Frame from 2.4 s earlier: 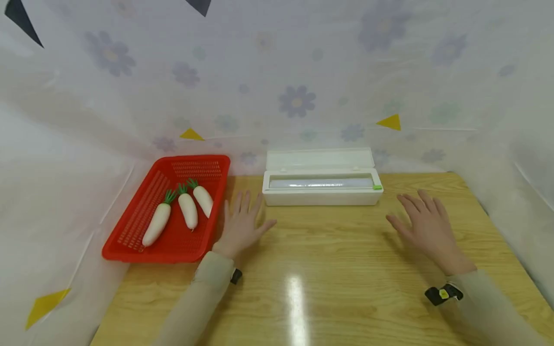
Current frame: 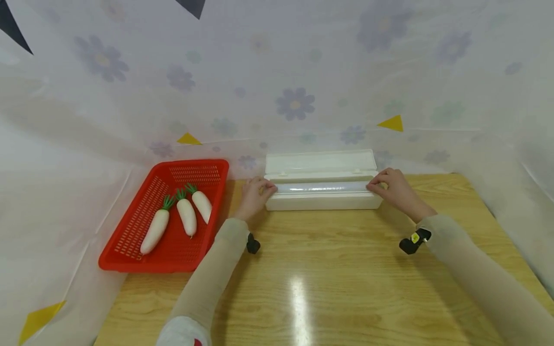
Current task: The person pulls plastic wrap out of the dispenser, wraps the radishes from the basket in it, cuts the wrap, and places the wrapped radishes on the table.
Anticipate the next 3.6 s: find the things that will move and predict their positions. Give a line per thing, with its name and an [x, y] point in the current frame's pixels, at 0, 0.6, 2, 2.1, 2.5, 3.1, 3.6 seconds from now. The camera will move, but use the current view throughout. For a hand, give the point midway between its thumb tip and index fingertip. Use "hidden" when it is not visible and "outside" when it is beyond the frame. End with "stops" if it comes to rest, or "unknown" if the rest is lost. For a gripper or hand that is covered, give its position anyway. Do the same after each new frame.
clear plastic wrap: [322, 188] [320, 188] [321, 183] [321, 182] [320, 180] [322, 178] [322, 172]
left hand: [279, 189] [279, 186] [276, 178] [275, 176] [273, 171] [271, 168] [268, 161]
right hand: [371, 189] [368, 191] [372, 177] [373, 174] [374, 169] [379, 163] [383, 154]

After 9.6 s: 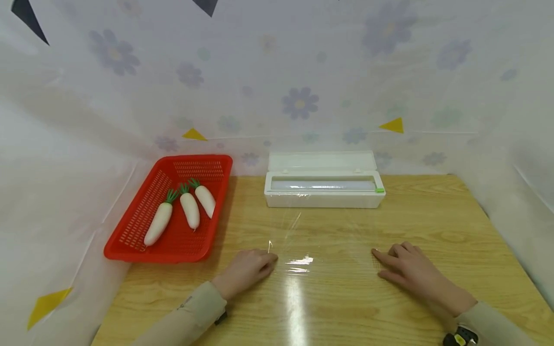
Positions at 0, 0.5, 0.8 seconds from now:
left hand: [275, 266] [278, 253] [260, 204]

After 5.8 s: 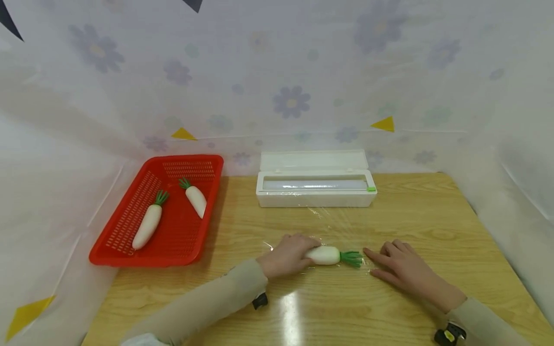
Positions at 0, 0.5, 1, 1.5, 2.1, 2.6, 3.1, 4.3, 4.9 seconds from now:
white radish with green leaves: [320, 256] [320, 257] [318, 248] [319, 242] stops
left hand: [322, 255] [322, 255] [318, 244] [315, 240] [313, 237] [294, 252] [279, 271] [279, 254] [276, 236]
right hand: [370, 262] [369, 261] [370, 261] [370, 261] [373, 259] [375, 276] [377, 274] [379, 253] [373, 240]

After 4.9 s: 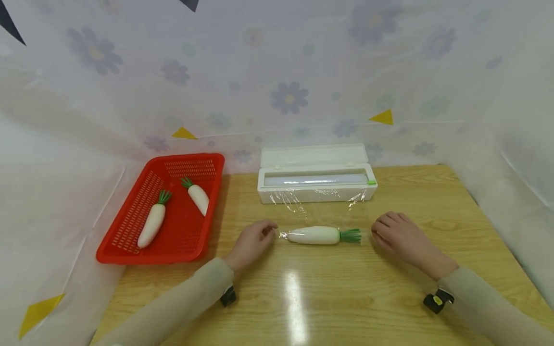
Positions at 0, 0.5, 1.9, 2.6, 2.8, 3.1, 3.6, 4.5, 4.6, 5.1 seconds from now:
clear plastic wrap: [321, 220] [320, 218] [319, 217] [318, 215] [318, 214] [318, 213] [317, 212] [316, 210] stops
white radish with green leaves: [318, 235] [317, 232] [319, 232] [318, 228] [318, 226] [318, 224] [317, 220] [316, 215] stops
left hand: [279, 231] [276, 231] [316, 235] [314, 228] [314, 225] [312, 223] [310, 220] [307, 215] [307, 213] [305, 210]
right hand: [374, 233] [372, 232] [335, 237] [332, 228] [331, 226] [331, 223] [333, 220] [335, 214] stops

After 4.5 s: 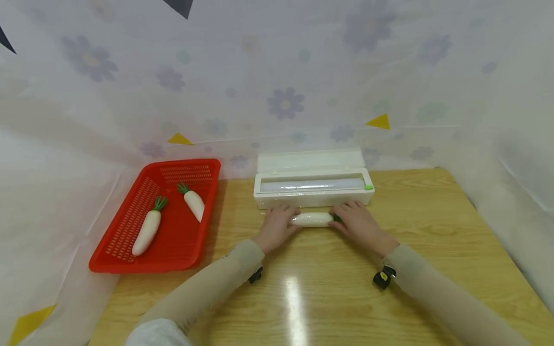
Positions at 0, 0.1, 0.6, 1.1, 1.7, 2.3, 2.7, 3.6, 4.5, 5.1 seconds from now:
clear plastic wrap: [313, 215] [314, 215] [312, 213] [311, 214] [312, 213] [287, 216] stops
white radish with green leaves: [313, 220] [313, 219] [311, 218] [308, 221] [306, 220] [288, 212] stops
small green slide cutter: [369, 187] [369, 187] [369, 187] [369, 187] [369, 187] [369, 187] [369, 187] [369, 187] [363, 187] [349, 189]
left hand: [304, 220] [304, 218] [302, 215] [301, 215] [309, 211] [342, 196] [361, 189] [371, 187] [365, 187] [351, 188]
right hand: [332, 219] [331, 218] [331, 215] [332, 214] [355, 198] [367, 186] stops

